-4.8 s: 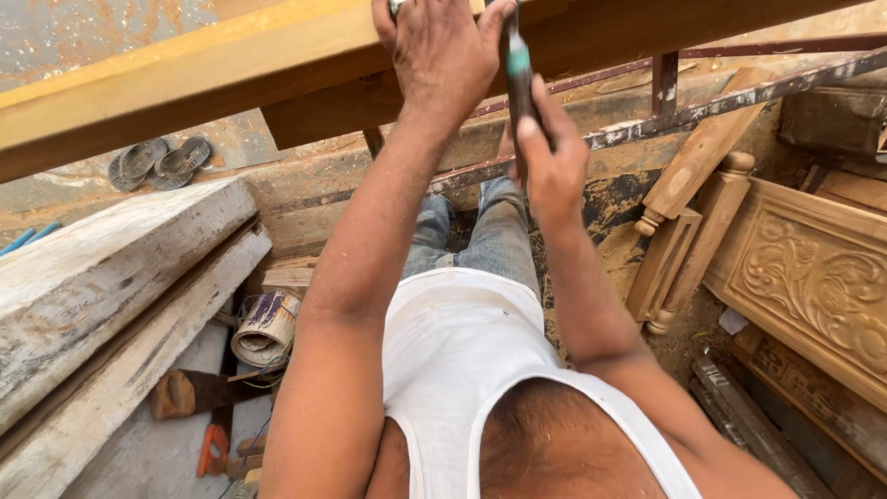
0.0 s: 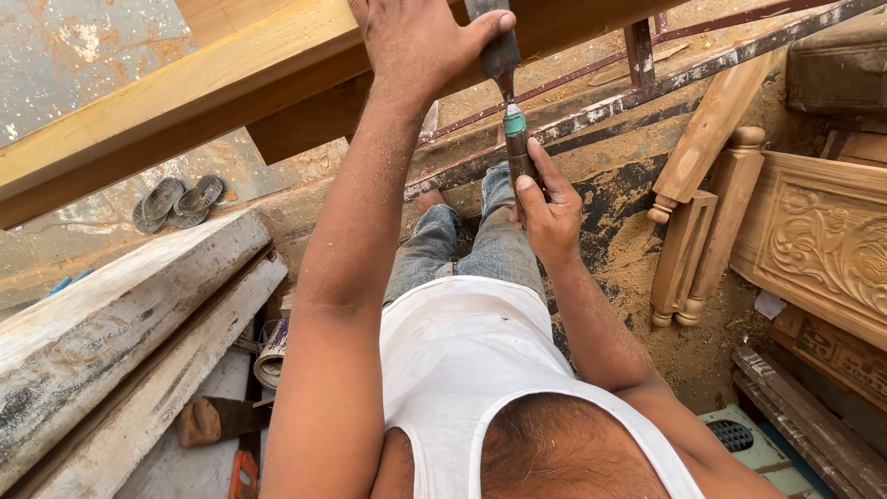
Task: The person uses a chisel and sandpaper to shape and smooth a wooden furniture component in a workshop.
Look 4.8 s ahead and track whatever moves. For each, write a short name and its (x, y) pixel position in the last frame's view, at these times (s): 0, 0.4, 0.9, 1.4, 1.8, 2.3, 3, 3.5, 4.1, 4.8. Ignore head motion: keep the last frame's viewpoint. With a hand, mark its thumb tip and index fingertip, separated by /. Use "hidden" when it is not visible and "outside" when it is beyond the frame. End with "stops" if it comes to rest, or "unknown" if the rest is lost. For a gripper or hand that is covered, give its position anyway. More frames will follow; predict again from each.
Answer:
wide chisel with brown handle and green band: (514, 125) (506, 125) (481, 61) (516, 128) (505, 123) (517, 141) (522, 139) (499, 76) (518, 122) (490, 77)
right hand: (522, 180)/(532, 143) (516, 181)/(524, 144) (495, 131)/(500, 91) (521, 184)/(529, 149) (513, 170)/(520, 133) (522, 194)/(530, 159) (529, 193)/(538, 158) (508, 130)/(516, 91) (524, 177)/(533, 143) (502, 131)/(509, 92)

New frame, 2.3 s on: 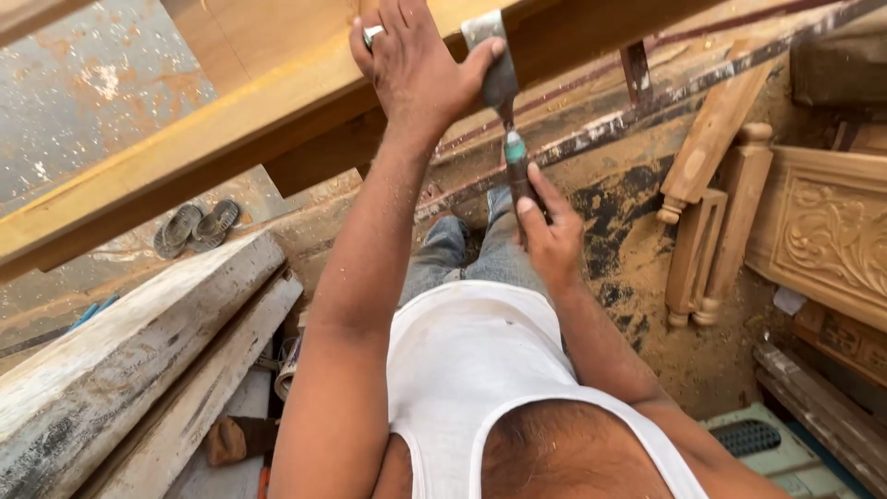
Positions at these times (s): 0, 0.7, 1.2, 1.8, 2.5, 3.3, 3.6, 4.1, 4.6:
wide chisel with brown handle and green band: (514, 150) (519, 147) (492, 87) (514, 131) (484, 87) (504, 98) (500, 61) (498, 133) (510, 142)
left hand: (489, 44)/outside (493, 47)/outside (469, 14)/outside (495, 37)/outside (463, 6)/outside (475, 17)/outside (476, 14)/outside (488, 34)/outside (496, 43)/outside
right hand: (521, 202)/(527, 167) (527, 200)/(536, 166) (503, 139)/(510, 100) (522, 185)/(530, 151) (498, 140)/(504, 101) (520, 168)/(523, 131) (518, 149)/(519, 111) (510, 185)/(519, 143) (518, 192)/(526, 153)

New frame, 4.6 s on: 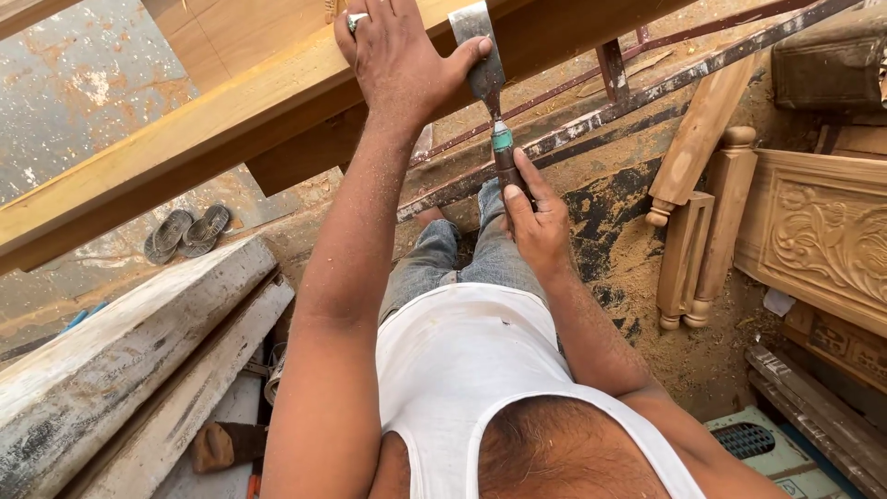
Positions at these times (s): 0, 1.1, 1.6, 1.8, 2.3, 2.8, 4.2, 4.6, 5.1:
wide chisel with brown handle and green band: (502, 141) (510, 122) (505, 124) (495, 105) (509, 127) (513, 118) (487, 100) (518, 123) (490, 79)
left hand: (484, 44)/outside (480, 20)/outside (476, 14)/outside (466, 4)/outside (468, 16)/(398, 1) (468, 14)/outside (467, 23)/(390, 13) stops
right hand: (510, 191)/(518, 153) (519, 175)/(527, 136) (513, 177)/(521, 138) (504, 140)/(508, 100) (516, 180)/(524, 143) (520, 166)/(527, 126) (503, 157)/(507, 116) (528, 176)/(535, 138) (504, 125)/(509, 83)

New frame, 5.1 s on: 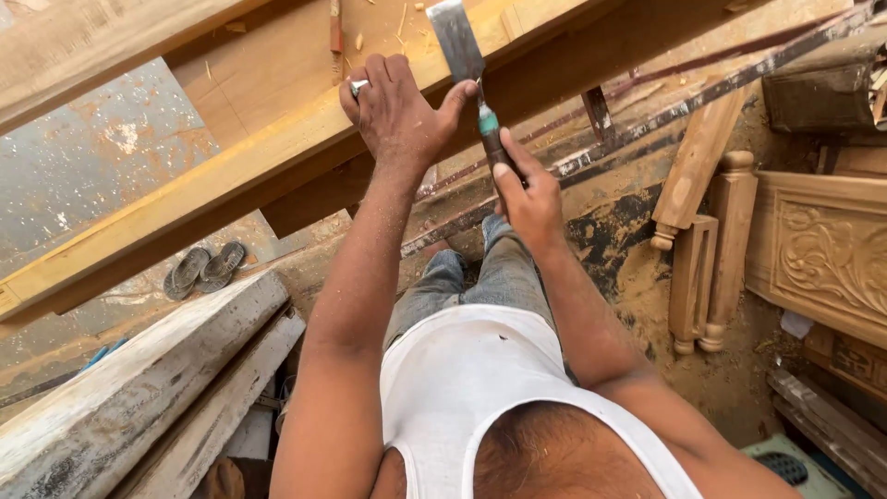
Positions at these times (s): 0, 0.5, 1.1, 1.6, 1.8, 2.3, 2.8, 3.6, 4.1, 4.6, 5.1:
wide chisel with brown handle and green band: (488, 123) (523, 164) (525, 164) (527, 162) (526, 163) (525, 163) (524, 157) (506, 115) (514, 139) (513, 124) (525, 149)
left hand: (467, 78)/(395, 65) (476, 86)/(398, 57) (528, 78)/(442, 15) (525, 77)/(441, 17) (525, 79)/(440, 18) (524, 78)/(443, 17) (523, 69)/(442, 17) (507, 43)/(439, 11) (514, 51)/(432, 1) (502, 45)/outside (504, 42)/outside
right hand: (501, 164)/(506, 127) (532, 206)/(540, 173) (533, 210)/(541, 177) (533, 208)/(541, 174) (533, 208)/(541, 176) (532, 208)/(540, 175) (533, 201)/(541, 169) (517, 165)/(523, 127) (523, 179)/(530, 144) stops

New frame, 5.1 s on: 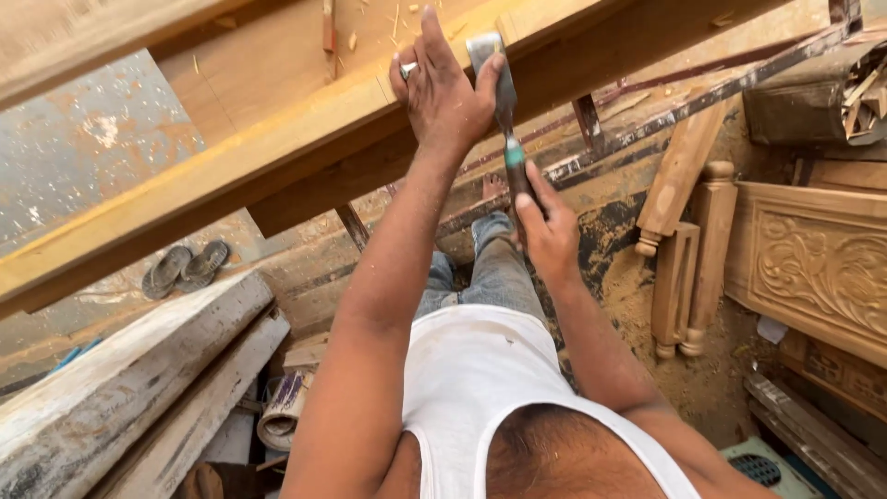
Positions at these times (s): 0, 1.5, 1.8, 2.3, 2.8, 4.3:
wide chisel with brown handle and green band: (514, 155) outside outside stops
small wooden block with red marker: (330, 39) (330, 39) (330, 39) (396, 92) (535, 231) hidden
left hand: (493, 52)/(421, 1) (490, 275)/(484, 271) (499, 314)/(495, 313) (485, 337)/(481, 336) (475, 279)/(458, 258) (499, 134)/(518, 73)
right hand: (518, 182)/(524, 147) (597, 16)/outside (472, 69)/(461, 48) (431, 64)/(421, 51) (588, 186)/(582, 187) (577, 77)/(594, 84)

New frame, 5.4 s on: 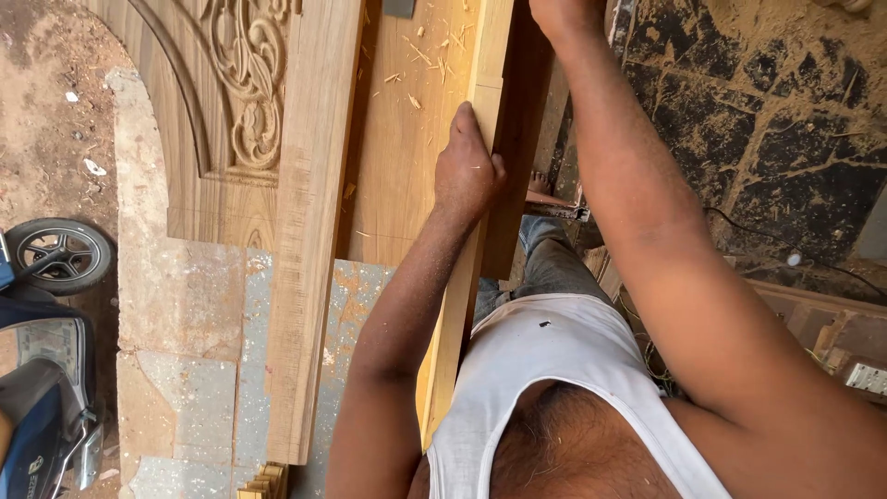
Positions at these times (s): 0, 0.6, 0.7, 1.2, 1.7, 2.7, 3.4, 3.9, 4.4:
small wooden block with red marker: hidden outside outside (754, 17) (770, 17) outside outside outside hidden
left hand: (490, 156)/(461, 102) (478, 166)/(444, 117) (470, 173)/(433, 126) (432, 164)/(395, 118) (384, 207)/(347, 193) (413, 198)/(363, 213) outside outside outside
right hand: (500, 19)/(524, 17) outside outside (674, 40)/(680, 31) (697, 44)/(699, 42) outside outside outside unknown

